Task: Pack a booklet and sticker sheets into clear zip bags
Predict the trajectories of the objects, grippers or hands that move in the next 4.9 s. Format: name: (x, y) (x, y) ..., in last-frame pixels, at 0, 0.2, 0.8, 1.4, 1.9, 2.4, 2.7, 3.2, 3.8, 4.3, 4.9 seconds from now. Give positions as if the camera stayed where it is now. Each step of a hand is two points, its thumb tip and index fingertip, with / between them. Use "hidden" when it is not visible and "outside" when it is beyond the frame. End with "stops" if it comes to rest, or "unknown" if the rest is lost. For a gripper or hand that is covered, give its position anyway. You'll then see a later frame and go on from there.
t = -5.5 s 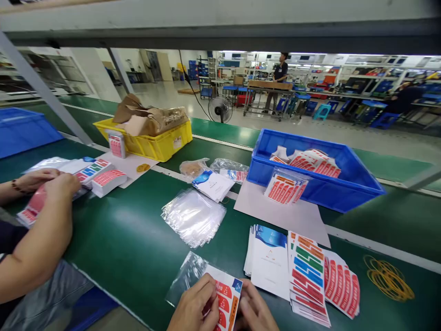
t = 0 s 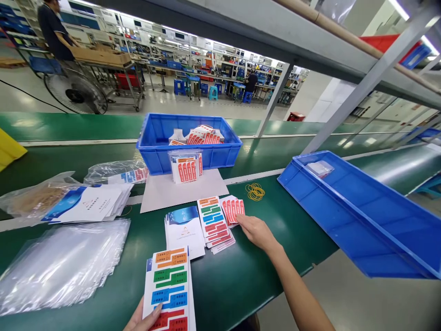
white and blue booklet: hidden hidden (127, 330) (133, 313) (130, 303) (122, 323) outside (126, 316) (154, 286) (156, 318) (156, 316)
multicolored sticker sheet: hidden hidden (127, 330) (133, 319) (132, 310) (131, 315) (131, 317) (130, 322) (156, 292) (159, 324) (160, 320)
red sticker sheet: (234, 211) (220, 234) outside (123, 328) (120, 318) outside outside outside (145, 298) outside (151, 328)
clear zip bag: hidden hidden (52, 273) (53, 269) (56, 291) (93, 296) (84, 310) outside outside outside outside
right hand: (243, 224)/(234, 217) (229, 251)/(219, 238) outside/(134, 294) (138, 325)/(140, 325) (131, 314)/(137, 275) (126, 311)/(124, 328) (124, 323)/outside (135, 308)/(131, 315) (155, 296)/(153, 293) (156, 317)/(159, 310) (159, 313)/(161, 306)

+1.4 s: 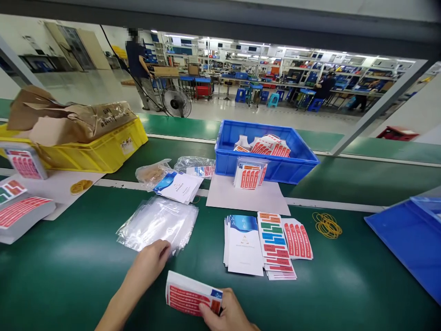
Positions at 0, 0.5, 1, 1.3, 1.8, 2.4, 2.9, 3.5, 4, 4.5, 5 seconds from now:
white and blue booklet: (196, 291) (200, 283) (194, 297) (191, 306) (198, 293) (219, 279) (218, 311) (218, 309) (202, 309) (199, 315) (221, 291)
multicolored sticker sheet: (196, 296) (201, 290) (201, 294) (200, 296) (200, 301) (220, 286) (220, 319) (221, 316) (204, 318) hidden hidden
red sticker sheet: (189, 299) (192, 292) (190, 312) (186, 319) (192, 303) (210, 284) (211, 319) (213, 318) (199, 319) (199, 324) (222, 295)
clear zip bag: (161, 227) (169, 247) (188, 265) (182, 273) (183, 303) (124, 303) (155, 313) (163, 294) (170, 301) (202, 315) (221, 288)
left hand: (170, 247)/(171, 253) (178, 269)/(169, 282) (194, 295)/(196, 298) (180, 293)/(178, 302) (173, 299)/(168, 314) (157, 297)/(150, 310) (193, 296)/(190, 310) (199, 299)/(200, 302) (197, 304)/(199, 311) (211, 298)/(212, 272) (212, 263)/(208, 273)
right hand: (200, 305)/(199, 304) (201, 293)/(205, 260) (198, 288)/(195, 302) (195, 298)/(195, 314) (204, 290)/(200, 295) (221, 291)/(216, 285) (221, 312)/(217, 304) (224, 310)/(219, 300) (210, 313)/(205, 311) (210, 293)/(216, 300) (231, 264)/(232, 272)

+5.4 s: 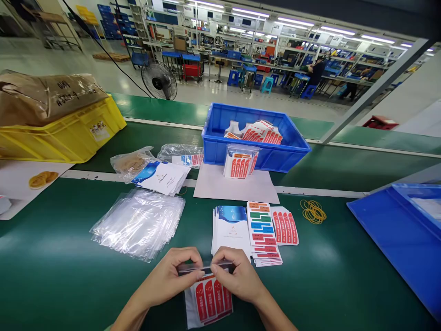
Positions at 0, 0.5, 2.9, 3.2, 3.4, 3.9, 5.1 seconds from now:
red sticker sheet: (212, 299) (209, 305) (240, 166) stops
clear zip bag: (208, 294) (205, 299) (239, 163) stops
white and blue booklet: (233, 230) (233, 230) (197, 234) (198, 237) (191, 237) (192, 239) (198, 242)
left hand: (202, 269)/(199, 278) (204, 270)/(202, 281) (177, 240)/(187, 226) (181, 240)/(191, 233) (186, 243)/(192, 228) (192, 245)/(187, 228) (199, 248)/(198, 232)

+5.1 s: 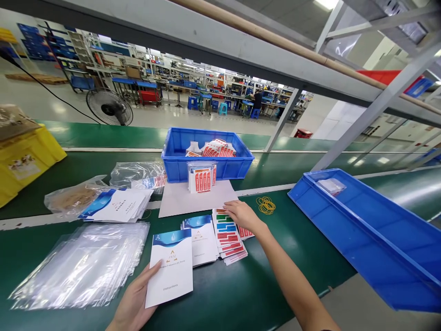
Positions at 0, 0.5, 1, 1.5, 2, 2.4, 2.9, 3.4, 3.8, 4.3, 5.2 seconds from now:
white and blue booklet: (170, 267) (170, 266) (176, 275) (174, 277) (175, 273) (178, 273) (180, 273) (162, 305) (162, 306) (167, 298) (158, 316)
multicolored sticker sheet: (228, 233) (227, 231) (185, 276) (179, 275) (177, 271) (180, 271) (182, 272) (163, 307) (164, 308) (172, 303) (161, 326)
red sticker sheet: (245, 230) (245, 230) (245, 230) (245, 230) (245, 221) (247, 220) (248, 223) (164, 308) (159, 309) (161, 309) (153, 330)
clear zip bag: hidden hidden hidden hidden hidden hidden hidden (95, 261) (92, 262) (85, 275) (153, 280)
left hand: (167, 264)/(166, 252) (166, 264)/(165, 251) (171, 265)/(181, 254) (182, 277)/(172, 260) (180, 278)/(170, 258) (183, 278)/(172, 257) (181, 273)/(174, 259) (156, 316)/(168, 294) (122, 289)/(115, 293) (105, 301)/(103, 310) (158, 327)/(161, 329)
right hand: (226, 212)/(222, 210) (226, 209)/(225, 209) (190, 238)/(189, 239) (248, 240)/(242, 215) (251, 237)/(244, 227) (255, 233)/(248, 232) (253, 242)/(247, 239) (177, 308)/(176, 268) (169, 314)/(155, 317) (174, 307)/(173, 284) (164, 320)/outside

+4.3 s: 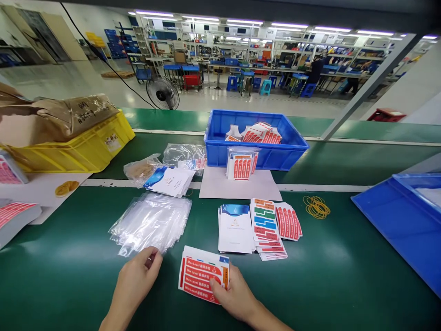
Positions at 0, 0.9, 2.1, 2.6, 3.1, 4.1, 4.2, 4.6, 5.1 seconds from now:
white and blue booklet: (206, 270) (198, 282) (210, 283) (225, 282) (224, 293) (197, 288) (193, 287) (193, 287) (207, 275)
multicolored sticker sheet: (209, 275) (200, 290) hidden (228, 290) (227, 299) (201, 294) (197, 291) (203, 282) (211, 272)
red sticker sheet: (201, 279) (195, 293) (207, 284) (219, 290) (220, 301) (194, 295) (190, 293) (189, 290) (207, 282)
clear zip bag: (148, 232) (195, 254) hidden (169, 282) (168, 288) (171, 282) (175, 283) (195, 285) (204, 273)
left hand: (160, 254)/(159, 260) (198, 292)/(201, 295) unknown
right hand: (211, 280)/(211, 260) (203, 288)/(199, 298) (223, 295)/(225, 262) (228, 292)/(219, 292) (231, 299)/(218, 293) (208, 281)/(203, 275) (206, 283)/(206, 266) (201, 278)/(204, 275) (223, 253)/(226, 254)

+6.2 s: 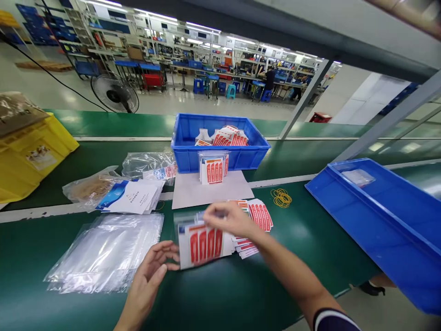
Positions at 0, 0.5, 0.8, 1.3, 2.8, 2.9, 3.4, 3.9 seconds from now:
red sticker sheet: (206, 246) (212, 172) stops
clear zip bag: (203, 240) (210, 169) stops
white and blue booklet: (214, 233) (214, 233) (213, 241) (183, 259) (187, 263) (188, 262) (186, 265) (184, 262)
multicolored sticker sheet: (244, 234) (244, 234) (244, 234) (244, 234) (195, 272) (196, 271) (192, 275) (183, 274)
red sticker sheet: (260, 216) (260, 216) (260, 216) (260, 216) (261, 216) (262, 216) (198, 255) (192, 270)
red sticker sheet: hidden hidden hidden hidden hidden hidden (201, 251) (252, 227)
left hand: (168, 262)/(173, 246) (170, 259)/(177, 249) (181, 255)/(190, 254) (176, 256)/(176, 243) (195, 275)/(178, 252) (195, 275)/(178, 251) (190, 265)/(183, 244) (187, 267)/(182, 249)
right hand: (203, 217)/(203, 223) (209, 243)/(204, 205) (214, 267)/(201, 250) (234, 218)/(232, 198) (265, 232)/(259, 217) (268, 229)/(260, 219) (213, 274)/(202, 270) (262, 242)/(258, 234)

